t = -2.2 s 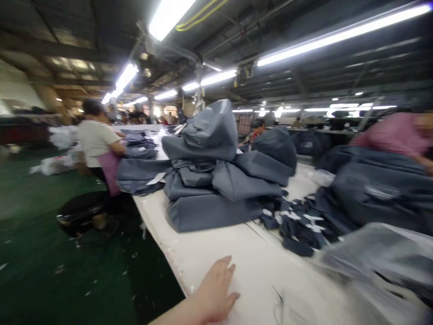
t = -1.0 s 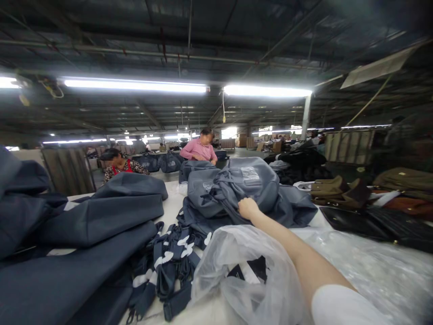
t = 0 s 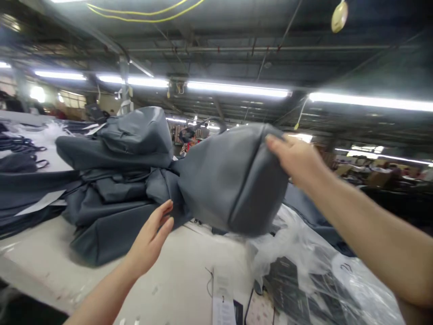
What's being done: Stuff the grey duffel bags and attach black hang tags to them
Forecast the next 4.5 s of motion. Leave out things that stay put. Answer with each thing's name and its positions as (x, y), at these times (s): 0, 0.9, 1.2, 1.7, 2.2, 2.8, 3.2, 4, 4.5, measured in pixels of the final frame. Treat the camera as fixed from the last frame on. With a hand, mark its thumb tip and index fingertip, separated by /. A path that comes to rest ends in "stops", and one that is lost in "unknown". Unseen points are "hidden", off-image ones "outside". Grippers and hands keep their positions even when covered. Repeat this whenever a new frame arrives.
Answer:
grey duffel bag: (230, 181) (141, 286) (127, 266) (136, 260) (136, 263) (144, 256) (137, 274) (197, 229) (211, 271)
left hand: (170, 219)/(171, 202) (116, 260)/(125, 236) (122, 223)/(135, 213) (147, 223)/(146, 205) (168, 205)/(171, 199) (167, 200)/(160, 201) (185, 234)/(181, 233) (165, 230)/(155, 184) (191, 282)/(191, 238)
right hand: (264, 161)/(253, 185) (166, 255)/(164, 240) (197, 209)/(191, 190) (181, 197)/(182, 197) (184, 199)/(183, 197) (192, 189)/(192, 195) (182, 205)/(184, 211) (214, 186)/(212, 184) (239, 237)/(234, 226)

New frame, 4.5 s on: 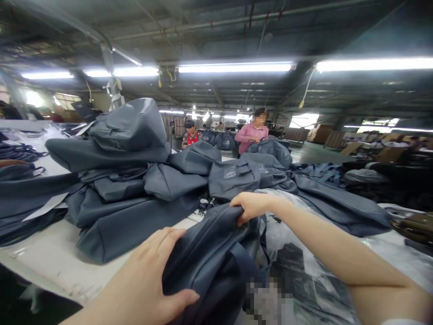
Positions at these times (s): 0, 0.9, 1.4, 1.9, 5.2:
grey duffel bag: (213, 262) (199, 276) (177, 265) (168, 264) (184, 294)
left hand: (187, 280)/(185, 234) (241, 221)/(222, 228) (150, 247)/(135, 252) unknown
right hand: (239, 228)/(233, 217) (231, 222)/(232, 220) (213, 203)/(214, 196) (202, 206)/(201, 197) (101, 307)/(95, 298)

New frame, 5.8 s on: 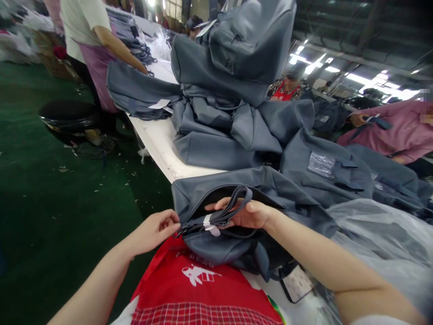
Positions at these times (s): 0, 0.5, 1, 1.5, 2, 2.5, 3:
folded grey shoulder strap: (216, 218) (212, 233) hidden hidden hidden hidden hidden
left hand: (180, 224)/(179, 225) (193, 232)/(196, 231) (189, 225)/(191, 226) (186, 226)/(181, 227) (181, 236)/(178, 242) (180, 240)/(179, 249) (178, 239)/(176, 242)
right hand: (247, 206)/(217, 209) (235, 243)/(233, 240) (201, 236)/(199, 235) (190, 237)/(194, 232) (186, 232)/(193, 236) (180, 234)/(190, 234) unknown

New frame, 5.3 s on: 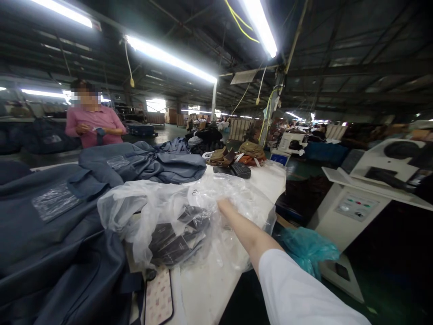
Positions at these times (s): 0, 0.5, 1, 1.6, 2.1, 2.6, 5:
thin white pouch: hidden hidden (216, 262) outside outside outside hidden

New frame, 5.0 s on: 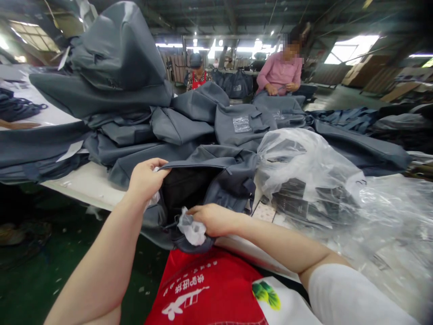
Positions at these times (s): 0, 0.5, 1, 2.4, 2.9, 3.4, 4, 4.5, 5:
grey duffel bag: (200, 190) (201, 195) (201, 193) (225, 182) (245, 176) (237, 181) (210, 215) (204, 201) (193, 196)
thin white pouch: (192, 228) (191, 201) hidden hidden hidden hidden hidden hidden hidden
thin white pouch: (153, 194) (160, 180) (149, 174) hidden hidden hidden (229, 200) (164, 153) hidden
left hand: (171, 168)/(170, 167) (173, 173)/(173, 168) (160, 166)/(156, 156) (252, 193)/(244, 199) (249, 199)/(240, 202) (247, 205)/(236, 204) (250, 196)/(244, 199) (203, 176)/(202, 179) unknown
right hand: (201, 231)/(195, 232) (190, 201)/(188, 199) (171, 197)/(172, 192) (258, 206)/(253, 195) (255, 205)/(252, 198) (255, 208)/(252, 199) (252, 187)/(245, 187) (228, 138)/(230, 146) (217, 137)/(222, 144)

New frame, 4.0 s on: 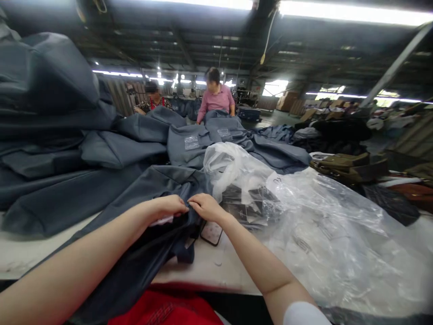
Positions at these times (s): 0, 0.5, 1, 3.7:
grey duffel bag: (135, 244) (120, 229) (126, 226) (113, 211)
thin white pouch: (162, 220) (48, 180) hidden hidden
left hand: (187, 211)/(180, 215) (113, 199)/(113, 203) unknown
right hand: (190, 201)/(186, 202) (161, 156)/(168, 164) (155, 156)/(164, 162) (141, 224)/(147, 196)

